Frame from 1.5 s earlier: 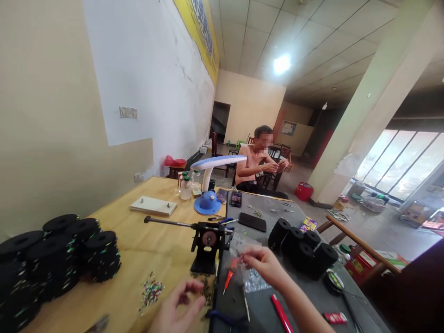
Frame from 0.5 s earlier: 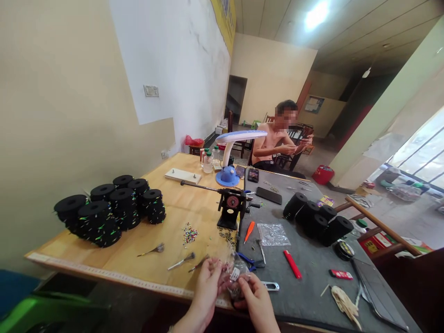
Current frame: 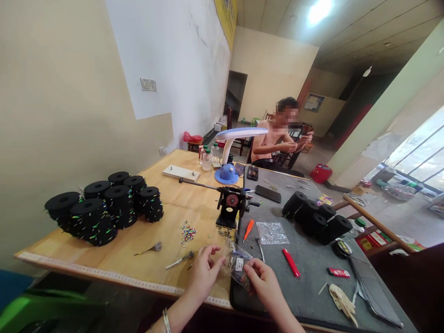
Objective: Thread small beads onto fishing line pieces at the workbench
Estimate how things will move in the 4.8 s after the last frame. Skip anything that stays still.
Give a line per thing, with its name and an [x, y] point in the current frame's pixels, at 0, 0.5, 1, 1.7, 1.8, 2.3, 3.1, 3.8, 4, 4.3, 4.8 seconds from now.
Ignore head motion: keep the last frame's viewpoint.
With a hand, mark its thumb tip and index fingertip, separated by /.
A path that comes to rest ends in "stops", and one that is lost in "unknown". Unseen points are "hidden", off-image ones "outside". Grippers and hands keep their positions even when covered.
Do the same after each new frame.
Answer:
small clear plastic bag of metal parts: [238, 265] [235, 252] [227, 242] [227, 240] stops
left hand: [224, 255]/[221, 251] [222, 244]/[221, 236] [221, 238]/[221, 240] [215, 235]/[215, 239] [216, 235]/[215, 239] [220, 237]/[221, 231] [223, 230]/[223, 236] [223, 229]/[225, 235] [224, 230]/[225, 230] [223, 232]/[221, 239] [222, 234]/[219, 240]
right hand: [244, 264]/[246, 272] [241, 249]/[243, 255] [234, 234]/[234, 237] [241, 234]/[241, 237] [240, 234]/[240, 235] [240, 232]/[239, 236] [237, 236]/[236, 238] [238, 233]/[232, 236] [238, 233]/[233, 236] [236, 232]/[231, 235] [237, 232]/[236, 237]

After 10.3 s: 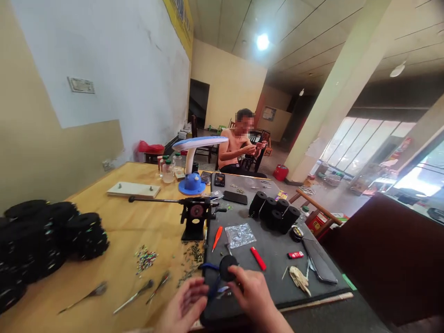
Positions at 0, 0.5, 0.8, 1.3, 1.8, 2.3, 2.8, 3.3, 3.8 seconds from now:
black foam spool of fishing line: [228, 268] [206, 304] [204, 320] [219, 317] [262, 287] [267, 283] stops
right hand: [233, 280]/[229, 268] [207, 309]/[209, 301] [203, 326]/[209, 328] [220, 324]/[217, 316] [261, 284]/[261, 284] [250, 293]/[251, 286] outside [188, 326]/[195, 326] outside

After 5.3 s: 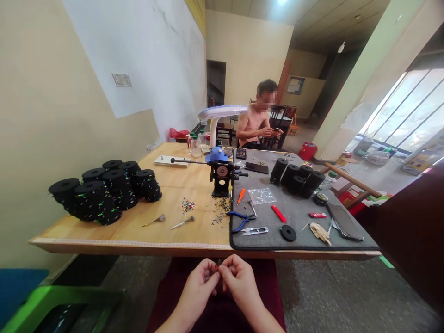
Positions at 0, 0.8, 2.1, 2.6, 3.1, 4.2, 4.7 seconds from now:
wire threader with orange-brown beads: [214, 272] [209, 269] [212, 271] [211, 273] [205, 270] [202, 272] [201, 272]
left hand: [225, 270]/[217, 277] [223, 267]/[219, 271] [220, 272]/[220, 276] [221, 273]/[220, 278] [216, 267]/[217, 268] [217, 268]/[217, 274] [216, 273]/[218, 272]
right hand: [218, 265]/[222, 272] [221, 263]/[225, 271] [220, 265]/[224, 274] [223, 267]/[226, 273] [215, 278]/[221, 281] [221, 281]/[223, 284] [220, 281]/[224, 284]

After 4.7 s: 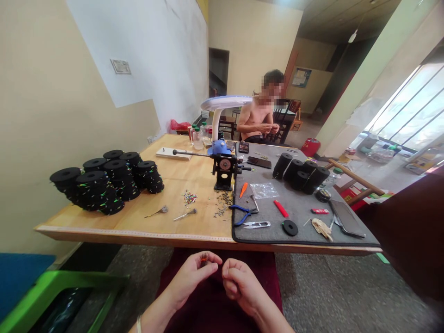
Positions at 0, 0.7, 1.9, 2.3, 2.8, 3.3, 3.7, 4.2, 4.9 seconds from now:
wire threader with orange-brown beads: [204, 263] [202, 263] [194, 216] stops
wire threader with white beads: [186, 215] [186, 215] [192, 209] [174, 192] [211, 272] [214, 274] [213, 272] [208, 272] [205, 268]
left hand: [218, 264]/[220, 264] [217, 258]/[216, 268] [187, 210]/[194, 206] [177, 196]/[180, 194] [217, 267]/[212, 273] [222, 271]/[214, 278] [220, 268]/[216, 267] [216, 264]/[212, 269] [217, 265]/[213, 268]
right hand: [223, 272]/[226, 275] [211, 263]/[216, 263] [219, 259]/[224, 266] [221, 259]/[225, 267] [216, 262]/[220, 270] [214, 263]/[219, 270] [215, 262]/[220, 269] [214, 267]/[218, 277] [214, 269]/[218, 276]

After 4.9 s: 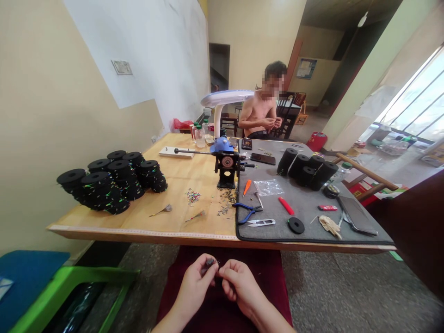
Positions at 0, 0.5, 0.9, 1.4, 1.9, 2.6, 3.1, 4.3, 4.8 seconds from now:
wire threader with white beads: [210, 266] [210, 265] [210, 267] [213, 272] [212, 273] [213, 276] [212, 273] [207, 273] [204, 261]
right hand: [219, 267]/[223, 275] [220, 269]/[223, 275] [220, 264]/[224, 272] [225, 258]/[228, 266] [225, 258]/[229, 267] [225, 257]/[229, 267] [223, 259]/[227, 268] [225, 269]/[229, 276] [224, 257]/[221, 252]

